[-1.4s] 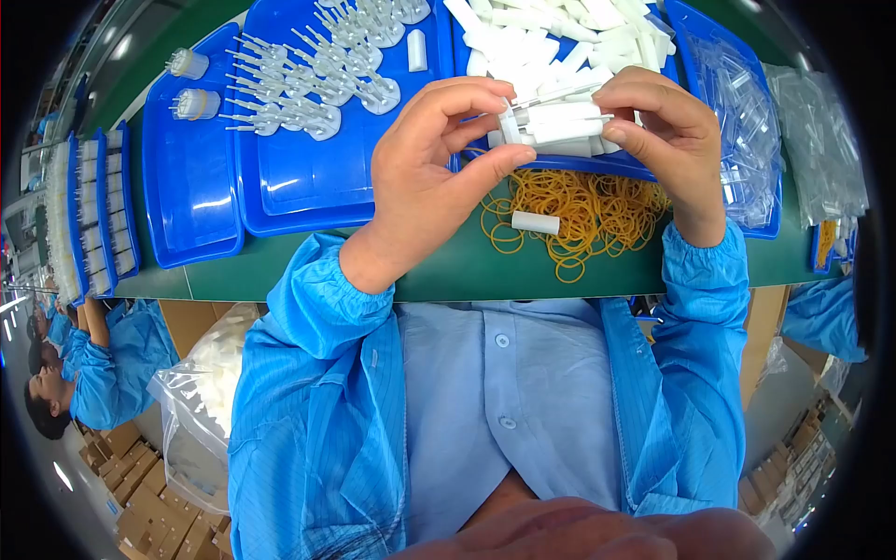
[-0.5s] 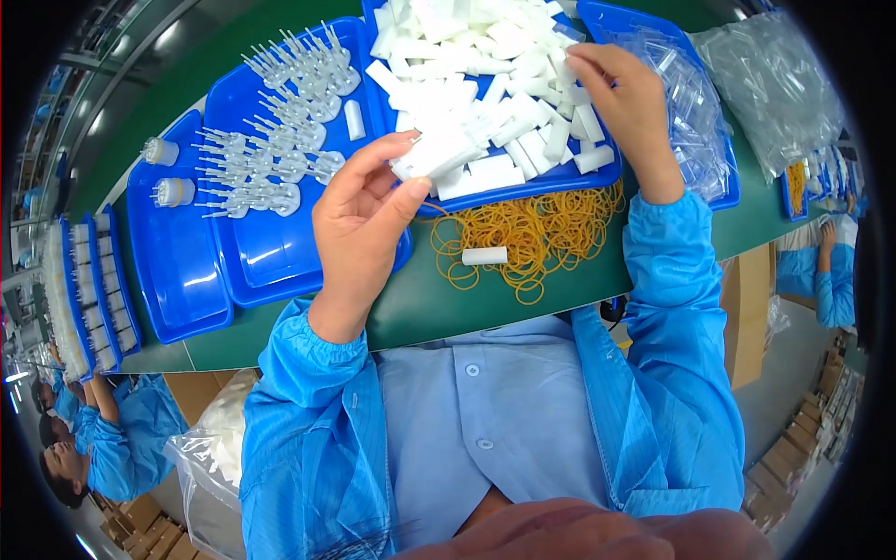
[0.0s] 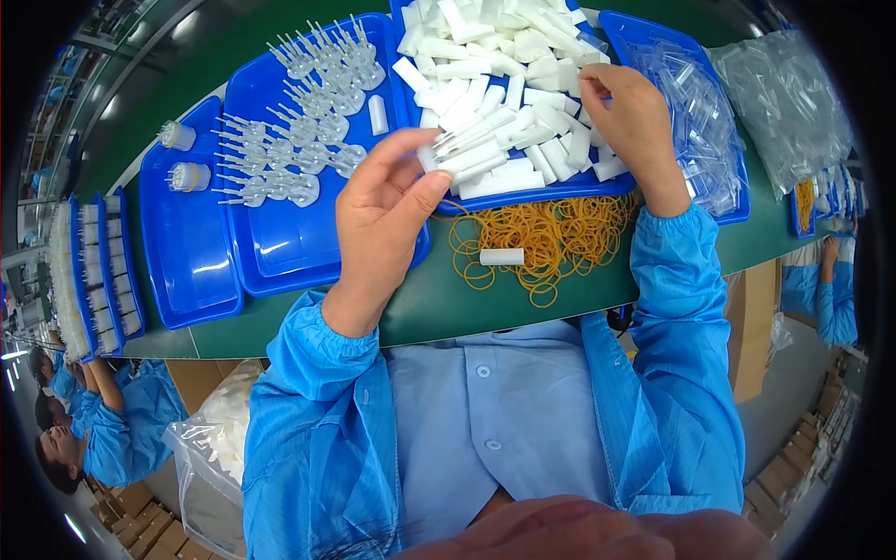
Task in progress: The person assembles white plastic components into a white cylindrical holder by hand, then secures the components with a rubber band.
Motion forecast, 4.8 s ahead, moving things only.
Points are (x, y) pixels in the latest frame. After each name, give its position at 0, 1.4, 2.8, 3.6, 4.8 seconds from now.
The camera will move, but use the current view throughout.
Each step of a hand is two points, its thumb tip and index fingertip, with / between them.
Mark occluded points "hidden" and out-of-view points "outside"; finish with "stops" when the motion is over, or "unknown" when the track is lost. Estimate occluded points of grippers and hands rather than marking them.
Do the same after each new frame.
white pronged cylindrical holder: (456, 157) (474, 158) (488, 174) (484, 170) (483, 165)
white plastic component: hidden (593, 97) (553, 143) (518, 158) (515, 156)
left hand: (445, 179)/(436, 135) (462, 192)/(449, 140) (472, 205)/(453, 158) (477, 201)/(455, 152) (476, 199)/(456, 150)
right hand: (579, 87)/(589, 71) (595, 103)/(585, 81) (569, 131)/(546, 134) (555, 170)/(537, 132) (567, 144)/(551, 120)

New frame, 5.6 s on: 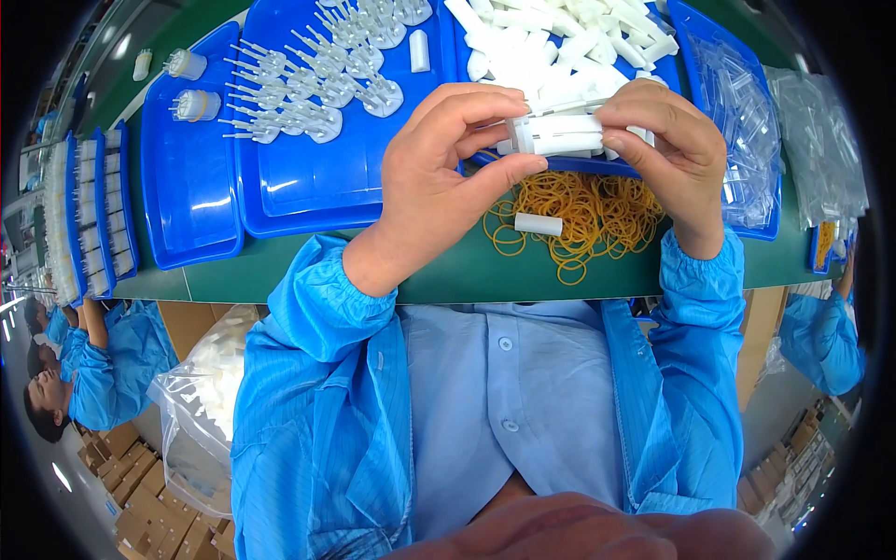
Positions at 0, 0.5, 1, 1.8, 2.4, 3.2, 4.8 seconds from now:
white pronged cylindrical holder: (547, 133) (532, 124) (520, 106) (531, 115) (516, 108) (533, 119) (535, 119)
white plastic component: hidden hidden hidden (598, 100) (609, 73) (621, 84) (609, 107)
left hand: (527, 159)/(524, 107) (519, 157)/(518, 99) (508, 138)/(495, 78) (518, 147)/(506, 88) (504, 138)/(490, 81) (512, 150)/(509, 89) (513, 147)/(509, 89)
right hand: (607, 139)/(601, 115) (645, 83)/(640, 61) (607, 59)/(607, 38) (618, 113)/(608, 88) (628, 85)/(618, 71) (644, 86)/(638, 65) (629, 104)/(621, 76)

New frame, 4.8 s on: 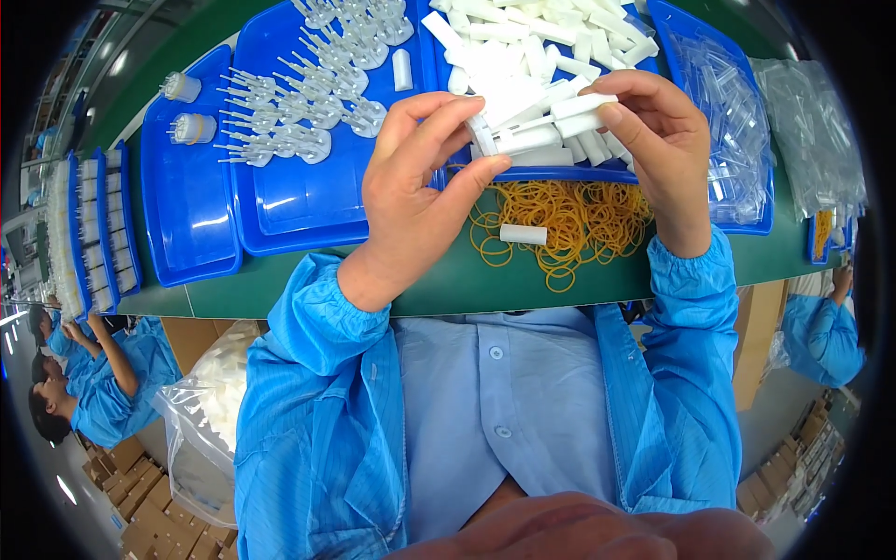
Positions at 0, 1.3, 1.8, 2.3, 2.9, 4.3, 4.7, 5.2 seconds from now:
white pronged cylindrical holder: (511, 132) (515, 133) (516, 134) (527, 146) (516, 142) (478, 114) (474, 111) (484, 115)
white plastic component: (584, 113) (560, 118) (555, 128) (543, 147) (519, 131) hidden hidden hidden
clear plastic component: hidden hidden hidden hidden hidden hidden (717, 158) (614, 65)
left hand: (492, 161)/(483, 104) (494, 165)/(488, 106) (501, 168)/(496, 108) (501, 177)/(505, 123) (499, 165)/(499, 112) (455, 130)/(448, 88) (456, 134)/(447, 86) (474, 146)/(462, 88)
right hand: (604, 109)/(594, 82) (594, 123)/(585, 88) (590, 138)/(584, 105) (578, 152)/(573, 125) (608, 118)/(612, 92) (716, 177)/(715, 150) (722, 156)/(725, 142) (633, 73)/(606, 48)

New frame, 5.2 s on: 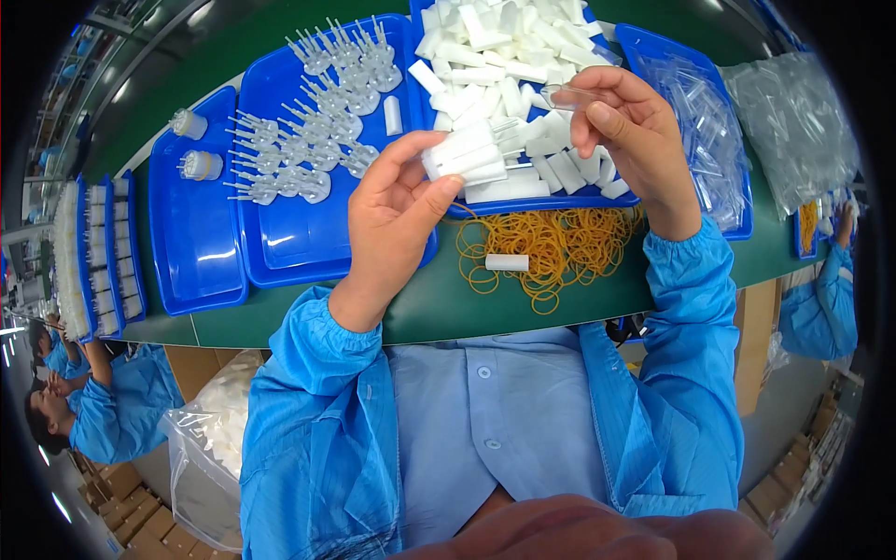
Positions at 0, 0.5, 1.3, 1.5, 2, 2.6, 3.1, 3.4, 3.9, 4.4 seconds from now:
white pronged cylindrical holder: (463, 155) (468, 159) (469, 162) (469, 162) (470, 161) (480, 168) stops
clear plastic component: (577, 98) (561, 124) (565, 127) (567, 126) (563, 134) (552, 150) stops
left hand: (455, 184)/(443, 132) (462, 189)/(449, 135) (465, 192)/(448, 138) (465, 193)/(447, 141) (463, 195)/(444, 145) (477, 196)/(464, 148) (476, 195)/(466, 153) (476, 195)/(466, 153) (477, 199)/(478, 155) (476, 199)/(483, 161)
right hand: (594, 104)/(569, 83) (577, 132)/(563, 111) (583, 131)/(571, 103) (583, 137)/(579, 103) (584, 139)/(565, 111) (571, 162)/(557, 127) (568, 166)/(556, 129) stops

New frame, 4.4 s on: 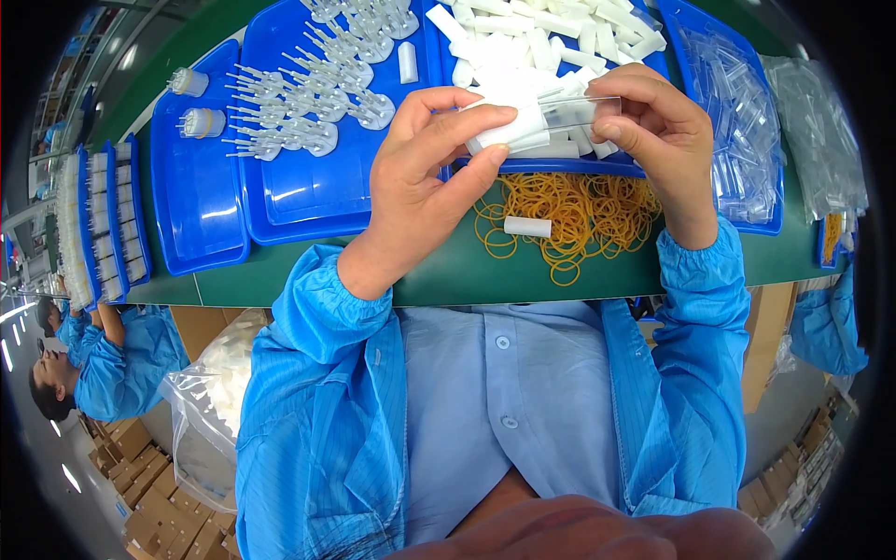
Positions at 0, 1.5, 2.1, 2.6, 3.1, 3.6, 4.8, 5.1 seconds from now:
white pronged cylindrical holder: (508, 123) (506, 125) (495, 135) (489, 130) (536, 141) (535, 142) (501, 159) (500, 160)
clear plastic component: (582, 112) (578, 106) (563, 124) (555, 116) (578, 98) (570, 87) (563, 142) (559, 144)
left hand: (499, 156)/(510, 115) (507, 157)/(495, 106) (505, 145)/(481, 117) (504, 144)/(472, 118) (510, 153)/(511, 101) (522, 167)/(519, 97) (521, 174)/(523, 129) (517, 173)/(520, 134)
right hand: (600, 131)/(593, 88) (604, 105)/(578, 76) (587, 127)/(566, 95) (581, 118)/(559, 90) (604, 102)/(591, 63) (537, 193)/(582, 48) (587, 131)/(570, 114) (586, 132)/(570, 116)

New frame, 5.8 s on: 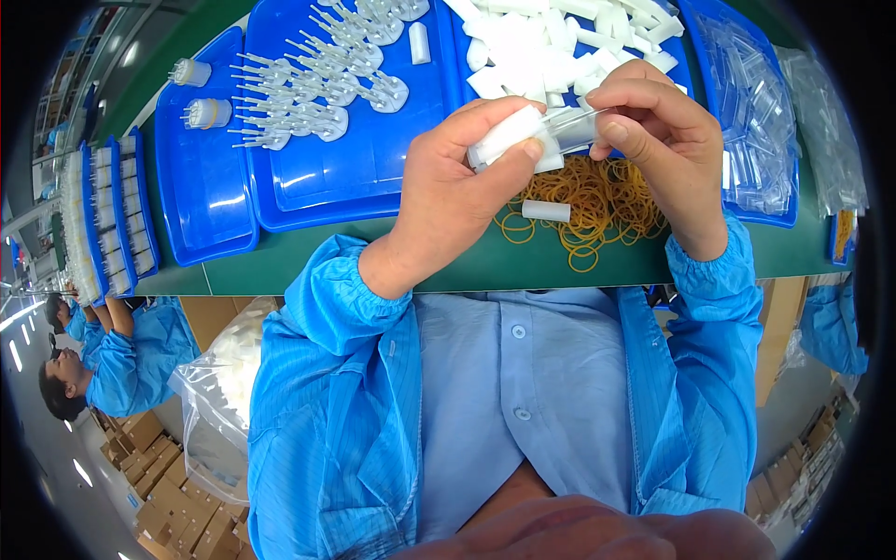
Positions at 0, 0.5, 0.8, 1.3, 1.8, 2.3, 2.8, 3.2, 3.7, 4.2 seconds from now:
white pronged cylindrical holder: (514, 140) (531, 133) (538, 131) (552, 135) (557, 148) (556, 145) (558, 138) (554, 140) (543, 123) (516, 111)
clear plastic component: (575, 126) (573, 94) (568, 74) (569, 67) (576, 80) (576, 89) (576, 111) (571, 138) (563, 127) (533, 124)
left hand: (535, 151)/(537, 113) (513, 133)/(538, 85) (510, 121)/(527, 69) (521, 127)/(547, 87) (543, 136)/(573, 114) (544, 138)/(573, 122) (542, 133)/(572, 113) (539, 134)/(574, 111) (525, 127)/(545, 91) (512, 126)/(496, 89)
right hand: (606, 125)/(590, 96) (606, 120)/(603, 57) (535, 181)/(579, 38) (545, 169)/(576, 35) (546, 188)/(579, 49) (546, 184)/(577, 55) (550, 177)/(585, 78) (553, 178)/(560, 113) (687, 94)/(718, 39) (744, 144)/(737, 126)

